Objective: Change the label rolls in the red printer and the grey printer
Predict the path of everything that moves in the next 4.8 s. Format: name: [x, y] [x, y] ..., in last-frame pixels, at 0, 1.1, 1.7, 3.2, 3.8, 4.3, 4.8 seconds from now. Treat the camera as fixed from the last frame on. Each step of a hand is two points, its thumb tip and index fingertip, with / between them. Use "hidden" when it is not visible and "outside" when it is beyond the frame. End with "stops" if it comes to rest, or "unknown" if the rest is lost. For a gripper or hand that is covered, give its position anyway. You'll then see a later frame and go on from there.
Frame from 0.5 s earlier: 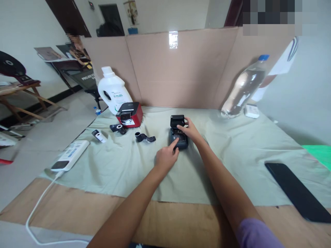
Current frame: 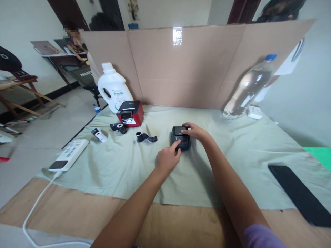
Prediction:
grey label printer: [180, 138] [181, 138] [180, 138] [222, 121] [221, 121] [218, 120] [218, 118]
left hand: [178, 149]/[179, 140] [182, 151]/[178, 132] [181, 150]/[178, 133] [188, 122]/[189, 112] [127, 111]/[124, 104] [115, 109]/[112, 101] [114, 110]/[113, 103]
right hand: [181, 131]/[180, 126] [185, 133]/[183, 125] [184, 132]/[185, 126] [233, 118]/[226, 117] [229, 115]/[228, 120] [216, 115]/[217, 119] [213, 122]/[217, 116]

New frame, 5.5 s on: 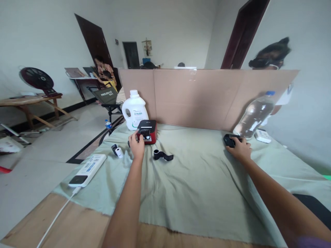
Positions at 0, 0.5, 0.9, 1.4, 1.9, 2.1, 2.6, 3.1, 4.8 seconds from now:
red label printer with black lid: [147, 132] [147, 132] [149, 131] [186, 132] [198, 156] stops
left hand: [141, 136]/[138, 131] [139, 132]/[137, 130] [139, 134]/[140, 131] [176, 138]/[174, 132] [190, 162]/[186, 154] [190, 164]/[186, 156] [190, 163]/[187, 154] stops
right hand: [228, 146]/[232, 138] [176, 138]/[175, 129] [147, 139]/[156, 123] [184, 145]/[198, 123] unknown

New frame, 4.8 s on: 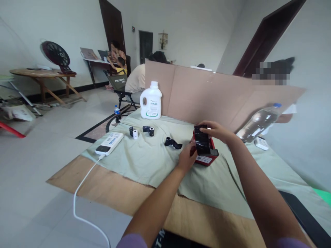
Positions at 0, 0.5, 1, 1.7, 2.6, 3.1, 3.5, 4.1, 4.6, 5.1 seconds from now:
red label printer with black lid: [205, 149] [205, 142] [205, 141] [206, 148] [205, 149] [205, 149] [205, 149] stops
black label roll with wavy tail: [170, 142] [170, 142] [170, 141] [203, 137] [205, 148] hidden hidden hidden hidden hidden
black label roll with long curled tail: [202, 136] [159, 131] [159, 135] stops
left hand: [198, 150]/[198, 145] [197, 151]/[197, 145] [197, 153]/[198, 148] [197, 150]/[197, 145] [207, 149]/[207, 149] [206, 145]/[205, 148] [205, 141]/[203, 144] [195, 142]/[194, 132] [195, 143]/[196, 134] [195, 143]/[197, 134]
right hand: [198, 129]/[196, 128] [157, 131]/[157, 128] [167, 137]/[166, 138] [205, 131]/[204, 134] [211, 136]/[210, 141] [215, 144]/[212, 139] [215, 146]/[212, 138] stops

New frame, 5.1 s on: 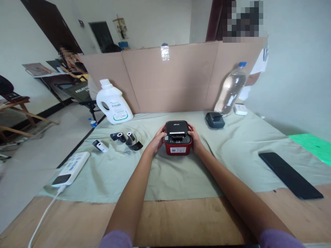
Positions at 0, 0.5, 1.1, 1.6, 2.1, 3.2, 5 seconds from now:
red label printer with black lid: [177, 138] [177, 138] [178, 138] [177, 139] [178, 138] [179, 139] [126, 122]
left hand: [167, 135]/[168, 123] [167, 135]/[168, 124] [167, 134]/[168, 124] [166, 133]/[168, 124] [167, 135]/[168, 124] [169, 134]/[169, 131] [116, 119]/[115, 116]
right hand: [187, 132]/[187, 124] [188, 132]/[187, 124] [189, 130]/[187, 124] [189, 130]/[186, 124] [187, 132]/[187, 124] [189, 138]/[186, 129] [132, 130]/[134, 118]

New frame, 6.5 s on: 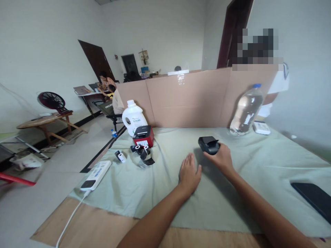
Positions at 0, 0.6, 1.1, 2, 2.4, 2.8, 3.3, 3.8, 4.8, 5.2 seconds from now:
grey label printer: [209, 145] [197, 161] stops
black label roll with short tail: hidden hidden hidden hidden hidden [197, 156] [198, 155] [199, 156] [130, 162] [131, 163]
left hand: [200, 167]/[193, 154] [188, 165]/[189, 155] [187, 165]/[190, 157] [185, 165]/[189, 158] [186, 164]/[189, 154] [188, 153]/[190, 147] [199, 156]/[201, 156] [196, 159]/[198, 157] [135, 163]/[129, 157] [136, 162]/[131, 157]
right hand: [205, 151]/[216, 144] [190, 167]/[205, 159] [191, 169]/[207, 158] [192, 170]/[204, 158] stops

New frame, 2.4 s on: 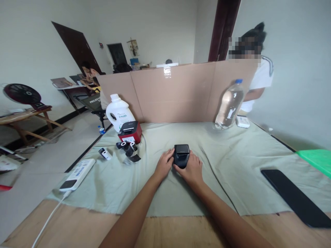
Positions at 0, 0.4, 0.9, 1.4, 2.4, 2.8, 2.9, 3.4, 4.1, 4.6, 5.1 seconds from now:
black label roll with long curled tail: [133, 147] [133, 147] [133, 147] [133, 147] [133, 147] [133, 147] [133, 147] [133, 147] [133, 147] [133, 147] [143, 140]
black label roll with short tail: hidden [182, 150] [184, 149] [184, 150] [115, 159] [116, 160] stops
left hand: [172, 158]/[175, 148] [173, 148]/[176, 142] [184, 150]/[186, 150] [181, 153]/[184, 151] [120, 159]/[113, 154] [121, 159]/[116, 154] [121, 159]/[117, 154] [118, 159]/[119, 155] [115, 159]/[114, 155] [127, 148]/[126, 145] [143, 141]/[143, 139]

